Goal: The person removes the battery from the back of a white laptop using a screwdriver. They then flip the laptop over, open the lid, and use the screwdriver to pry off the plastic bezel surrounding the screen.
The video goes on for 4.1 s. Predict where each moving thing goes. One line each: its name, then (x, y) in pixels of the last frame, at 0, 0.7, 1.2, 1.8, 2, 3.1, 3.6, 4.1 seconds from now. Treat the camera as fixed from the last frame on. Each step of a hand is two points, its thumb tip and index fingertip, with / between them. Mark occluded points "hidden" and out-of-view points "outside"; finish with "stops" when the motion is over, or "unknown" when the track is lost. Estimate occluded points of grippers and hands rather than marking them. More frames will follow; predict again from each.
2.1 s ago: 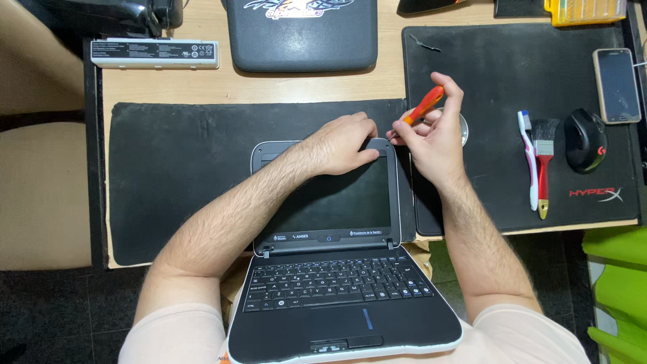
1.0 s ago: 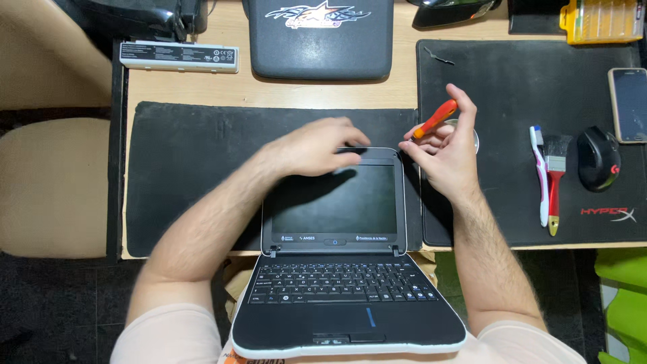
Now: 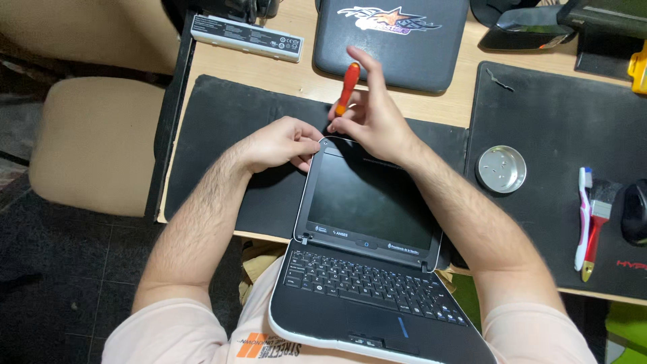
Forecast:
red and orange screwdriver: (345, 96) (337, 108) (332, 116) (332, 117) (330, 121) (333, 121) (334, 108) (332, 109)
left hand: (320, 148)/(331, 153) (308, 145)/(311, 154) (319, 158)/(315, 153) (324, 159)/(310, 168) (324, 160)/(310, 168) (322, 160)/(315, 167) (326, 167)/(313, 166) (328, 157)/(316, 145)
right hand: (334, 124)/(348, 50) (327, 132)/(337, 74) (327, 134)/(329, 85) (323, 139)/(328, 93) (324, 141)/(326, 100) (324, 136)/(330, 101) (325, 133)/(327, 82) (328, 138)/(323, 79)

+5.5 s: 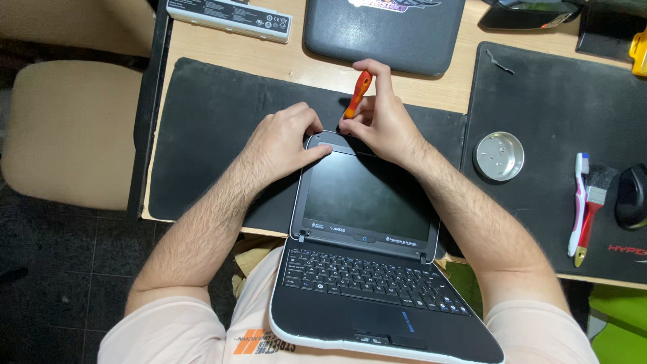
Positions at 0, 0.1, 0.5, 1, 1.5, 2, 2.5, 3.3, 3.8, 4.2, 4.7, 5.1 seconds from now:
red and orange screwdriver: (355, 101) (353, 103) (354, 103) (357, 98) (374, 102) (363, 117) (388, 98) (433, 116) (421, 126) (433, 112) (450, 110) (473, 106)
left hand: (330, 148)/(314, 135) (329, 148)/(314, 135) (334, 151)/(328, 131) (338, 151)/(331, 131) (337, 152)/(330, 132) (337, 150)/(331, 132) (340, 153)/(335, 131) (373, 155)/(367, 140) (368, 155)/(365, 138) (372, 157)/(370, 139) (388, 168)/(366, 136) (401, 167)/(379, 136)
right hand: (344, 128)/(355, 73) (342, 128)/(352, 78) (342, 127)/(352, 77) (342, 126)/(354, 72) (355, 128)/(373, 75) (352, 136)/(360, 97) (368, 126)/(390, 70) (411, 139)/(440, 88) (407, 142)/(423, 105) (415, 135)/(443, 78) (437, 125)/(465, 71) (453, 122)/(493, 67)

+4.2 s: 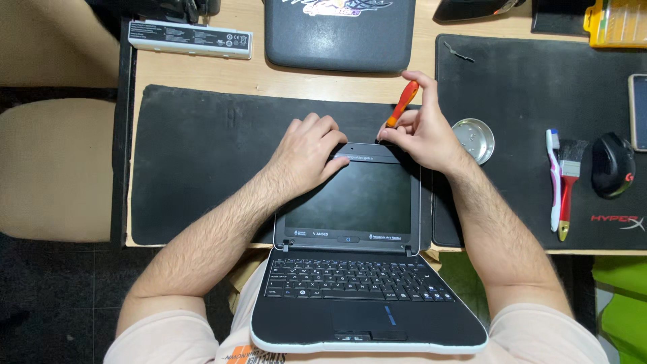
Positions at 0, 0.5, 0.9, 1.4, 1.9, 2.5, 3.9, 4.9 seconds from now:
red and orange screwdriver: (399, 109) (415, 105) (434, 99) (475, 162) (465, 166) (458, 168) (453, 165) (449, 180)
left hand: (348, 160)/(343, 142) (365, 169)/(340, 140) (377, 165)/(352, 138) (420, 174)/(404, 139) (410, 170)/(392, 137) (409, 168)/(391, 144) (409, 167)/(389, 145) (397, 168)/(380, 142)
right hand: (386, 133)/(404, 76) (405, 121)/(422, 66) (419, 116)/(446, 59) (447, 167)/(510, 136) (439, 172)/(493, 145) (434, 173)/(487, 149) (428, 169)/(471, 149) (437, 178)/(448, 153)

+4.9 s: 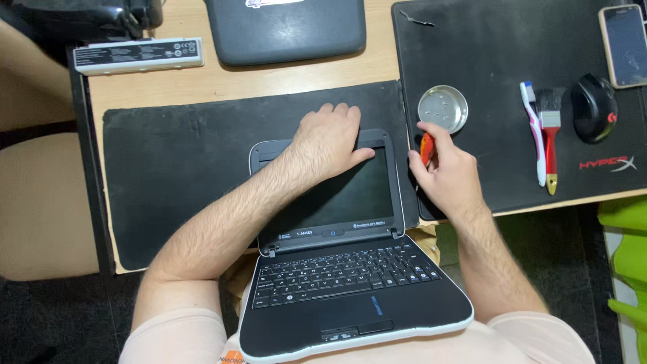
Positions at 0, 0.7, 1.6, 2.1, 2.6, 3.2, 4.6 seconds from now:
red and orange screwdriver: (425, 155) (405, 132) hidden hidden hidden hidden (412, 133)
left hand: (370, 153)/(348, 129) (327, 159)/(293, 132) (326, 159)/(281, 139) (319, 159)/(273, 143) (300, 154)/(261, 150) (282, 150)/(254, 153) (259, 186)/(256, 195)
right hand: (413, 155)/(419, 128) (404, 136)/(399, 114) (335, 150)/(358, 131) (344, 142)/(368, 129) (365, 141)/(382, 133) (372, 143)/(388, 137) (390, 175)/(396, 154)

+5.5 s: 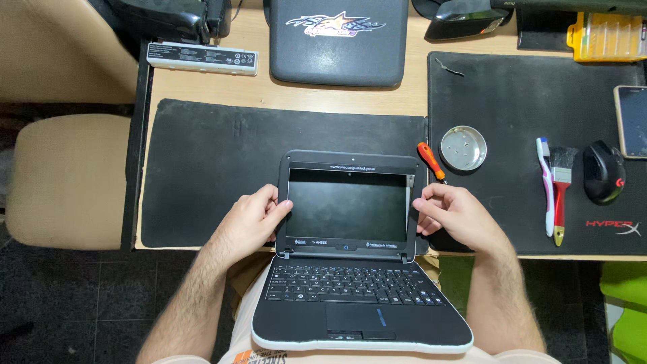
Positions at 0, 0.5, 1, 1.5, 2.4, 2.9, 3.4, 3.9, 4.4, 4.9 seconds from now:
red and orange screwdriver: (432, 163) (432, 163) (432, 163) (432, 163) (432, 163) (432, 163) (432, 163) (432, 163) (433, 164) (455, 194)
black and white laptop: (348, 257) (348, 258) (351, 261) (353, 244) stops
left hand: (287, 205)/(279, 215) (288, 209)/(281, 200) (286, 226)/(273, 193) (276, 209)/(277, 186) (300, 216)/(281, 177) (296, 216)/(281, 181) (293, 203)/(284, 179) (297, 198)/(283, 174) (293, 191)/(285, 176) (293, 193)/(285, 175)
right hand: (414, 204)/(417, 209) (414, 213)/(417, 206) (421, 220)/(422, 195) (435, 204)/(436, 179) (421, 207)/(426, 186) (419, 211)/(428, 194) (415, 216)/(425, 199) (433, 187)/(424, 187) (437, 185)/(429, 177) (460, 210)/(463, 171)

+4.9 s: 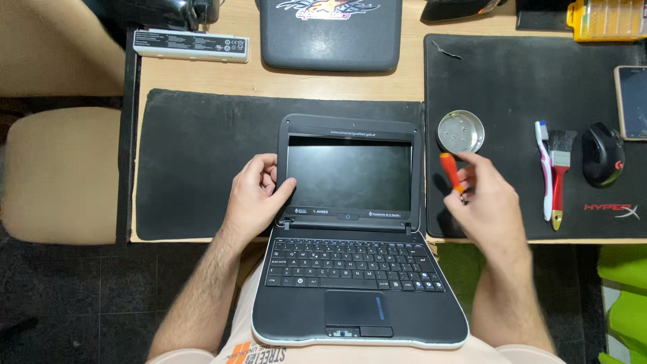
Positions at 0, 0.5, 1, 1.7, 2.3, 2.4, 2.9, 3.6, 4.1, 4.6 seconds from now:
red and orange screwdriver: (453, 177) (366, 159) (323, 163) (304, 170) (303, 175) (308, 176) (336, 176) (350, 178) stops
left hand: (289, 182)/(281, 163) (285, 175)/(281, 163) (281, 176)/(281, 163) (292, 213)/(284, 161) stops
right hand: (458, 194)/(461, 154) (361, 178)/(379, 116) (323, 173)/(333, 132) (305, 181)/(314, 142) (304, 190)/(299, 151) (309, 190)/(304, 152) (338, 191)/(333, 154) (349, 193)/(353, 156) (347, 194)/(355, 160) (351, 191)/(351, 155)

